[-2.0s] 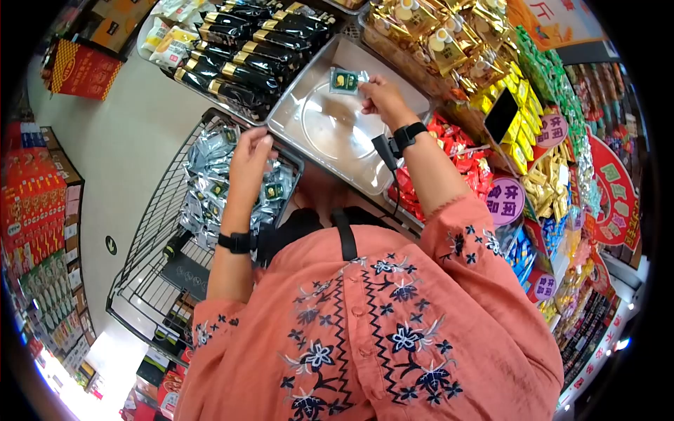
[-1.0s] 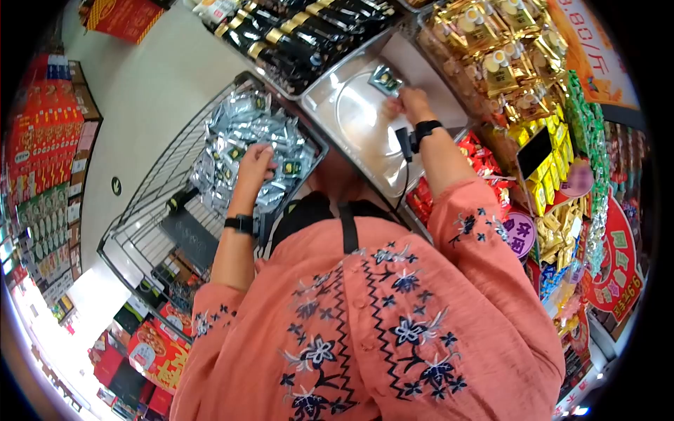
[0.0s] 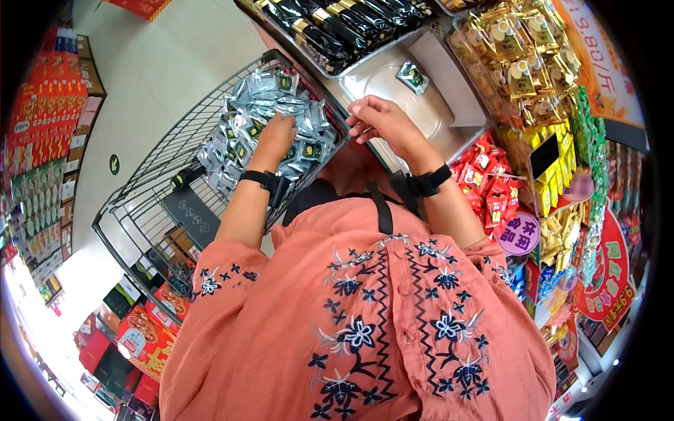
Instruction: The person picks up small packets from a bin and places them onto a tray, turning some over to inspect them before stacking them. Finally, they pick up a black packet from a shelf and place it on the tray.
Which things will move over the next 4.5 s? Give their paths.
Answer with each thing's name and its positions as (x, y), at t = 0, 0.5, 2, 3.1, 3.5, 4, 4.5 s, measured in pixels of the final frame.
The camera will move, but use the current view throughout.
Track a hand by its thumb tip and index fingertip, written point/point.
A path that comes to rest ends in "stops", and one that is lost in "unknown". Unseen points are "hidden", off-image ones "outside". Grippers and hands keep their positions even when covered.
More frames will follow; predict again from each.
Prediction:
small silver packet with green label: hidden (303, 113) (344, 112) (371, 97) (413, 80) (411, 81) (410, 84)
left hand: (294, 129)/(293, 123) (282, 117)/(287, 122) (328, 110)/(332, 111) (337, 93)/(339, 86) (319, 101)/(320, 98) (301, 116)/(299, 115) (307, 114)/(302, 106)
right hand: (358, 107)/(351, 111) (336, 110)/(330, 107) (369, 101)/(362, 103) (401, 91)/(397, 92) (429, 88)/(428, 85) (422, 94)/(418, 91) (443, 72)/(437, 68)

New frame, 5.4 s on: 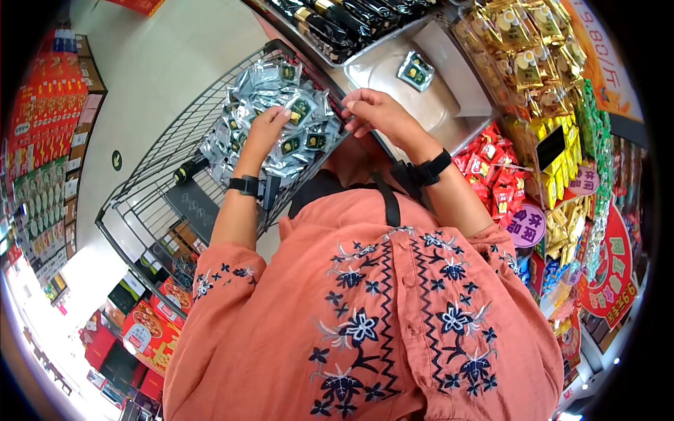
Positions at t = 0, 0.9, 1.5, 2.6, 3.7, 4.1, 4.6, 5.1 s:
small silver packet with green label: (298, 111) (333, 99) (355, 112) (415, 80) stops
small silver packet with green label: hidden hidden hidden hidden hidden hidden (312, 111) (327, 108)
left hand: (288, 113)/(289, 115) (322, 106)/(325, 102) (342, 110)/(348, 106) (307, 104)/(309, 104) (289, 147)/(278, 131) (274, 142)/(267, 136) (292, 116)/(292, 111) (299, 112)/(301, 113)
right hand: (349, 103)/(344, 106) (347, 111)/(344, 113) (371, 87)/(363, 91) (429, 82)/(430, 81) (365, 95)/(358, 99) (347, 107)/(342, 111) (329, 99)/(326, 99) (347, 95)/(342, 95)

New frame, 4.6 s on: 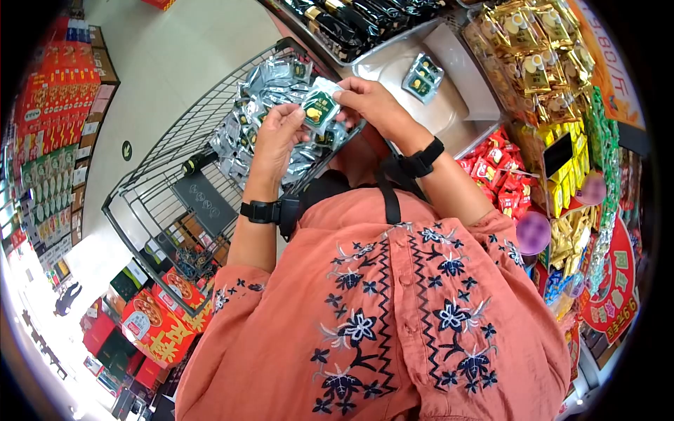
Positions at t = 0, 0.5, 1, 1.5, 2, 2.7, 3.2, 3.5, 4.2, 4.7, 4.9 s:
small silver packet with green label: (319, 107) (333, 105) (343, 103) (363, 100) (430, 78) (414, 94) stops
small silver packet with green label: (324, 138) (324, 138) (324, 138) (324, 138) (324, 138) (324, 138) (324, 138) (324, 138) (326, 107) (335, 107) (342, 105)
left hand: (299, 111)/(300, 107) (306, 107)/(308, 109) (316, 104)/(318, 107) (337, 95)/(337, 99) (304, 94)/(307, 97) (290, 111)/(292, 113) (317, 130)/(311, 121) (318, 131)/(314, 126) (303, 103)/(304, 102) (314, 100)/(315, 98) (321, 99)/(322, 97)
right hand: (335, 96)/(333, 96) (353, 92)/(348, 93) (363, 93)/(361, 93) (383, 92)/(377, 88) (444, 84)/(444, 81) (442, 90)/(440, 91) (395, 76)/(388, 75) (379, 93)/(373, 93) (347, 97)/(345, 102) (360, 96)/(358, 99) (367, 96)/(366, 98)

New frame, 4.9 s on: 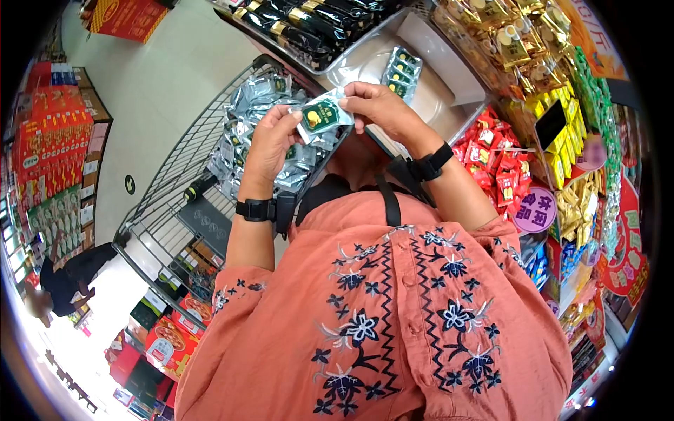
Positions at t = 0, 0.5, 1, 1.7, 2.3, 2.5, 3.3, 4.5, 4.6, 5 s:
small silver packet with green label: (321, 115) (342, 106) (407, 73) (390, 97) stops
small silver packet with green label: hidden hidden (285, 152) (285, 152) (285, 152) (282, 153) (311, 120) (349, 112) (349, 112) (357, 108)
left hand: (297, 113)/(299, 111) (318, 99)/(319, 98) (283, 101)/(288, 103) (266, 127)/(268, 128) (278, 153)/(268, 153) (279, 153)/(269, 155) (293, 126)/(290, 123) (335, 125)/(335, 123) (335, 125)/(335, 123) (340, 122)/(341, 121)
right hand: (341, 102)/(341, 104) (363, 96)/(363, 93) (425, 76)/(425, 75) (418, 88)/(416, 88) (329, 98)/(323, 101) (321, 110)/(318, 113) (332, 113)/(329, 112) (361, 87)/(359, 90) (361, 86)/(360, 91) (368, 85)/(367, 89)

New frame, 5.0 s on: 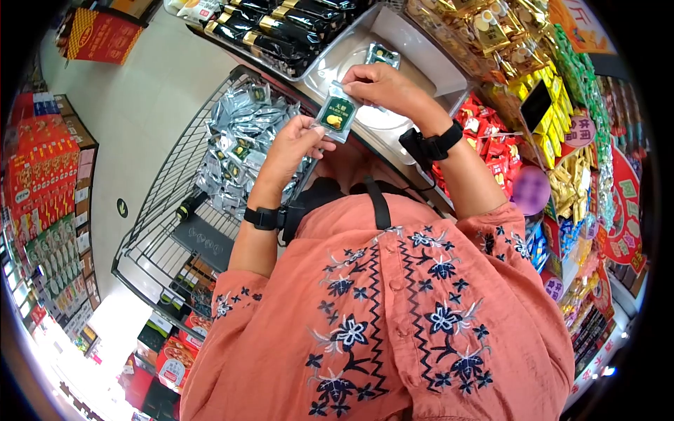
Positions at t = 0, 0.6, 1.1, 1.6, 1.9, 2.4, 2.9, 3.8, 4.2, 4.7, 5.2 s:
small silver packet with green label: (337, 113) (369, 92) (368, 106) stops
small silver packet with green label: hidden hidden hidden hidden hidden (243, 136) (272, 137) (296, 125) (303, 118) (321, 103) (342, 85)
left hand: (321, 128)/(322, 127) (271, 137)/(274, 138) (239, 135)/(240, 139) (242, 136)/(233, 136) (246, 146)/(238, 137) (237, 142)/(238, 147) (263, 142)/(268, 147) (279, 137)/(286, 142) (284, 130)/(290, 134) (298, 126)/(294, 118) (305, 114)/(302, 106)
right hand: (346, 88)/(345, 92) (386, 88)/(386, 90) (387, 69)/(384, 69) (335, 109)/(332, 111) (329, 117)/(326, 119) (304, 136)/(304, 134) (293, 122)/(291, 122) (309, 100)/(309, 106) (318, 96)/(316, 102) (339, 91)/(331, 84) (362, 78)/(363, 84)

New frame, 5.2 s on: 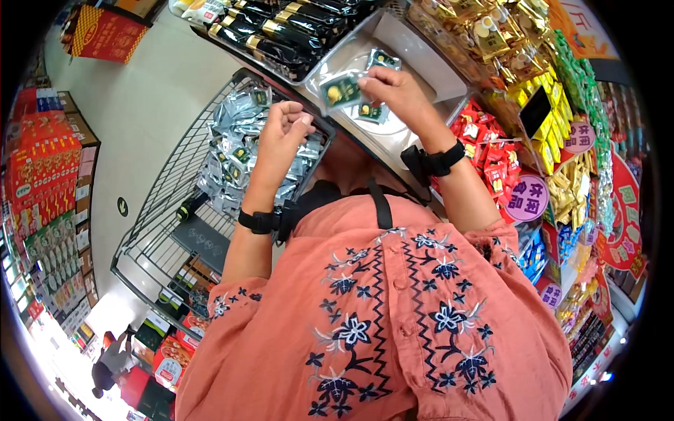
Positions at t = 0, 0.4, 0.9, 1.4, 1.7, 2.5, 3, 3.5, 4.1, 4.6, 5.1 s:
small silver packet with green label: (342, 91) (371, 106) (369, 115) stops
small silver packet with green label: hidden hidden (239, 156) (239, 156) (254, 163) (297, 123) (305, 122) (312, 122) (363, 84) (371, 117) (364, 127)
left hand: (306, 118)/(303, 110) (266, 142)/(263, 137) (243, 172)/(240, 173) (255, 163)/(243, 168) (251, 157)/(253, 162) (281, 130)/(288, 136) (287, 130)/(293, 139) (288, 122)/(295, 127) (277, 115)/(287, 116) (249, 147)/(258, 148) (245, 173)/(247, 179)
right hand: (362, 84)/(363, 90) (384, 106)/(387, 108) (379, 84)/(377, 85) (339, 90)/(334, 93) (320, 113)/(314, 107) (314, 111)/(308, 116) (327, 109)/(331, 120) (333, 110)/(338, 120) (381, 74)/(378, 72) (379, 109)/(381, 109) (355, 75)/(349, 78)

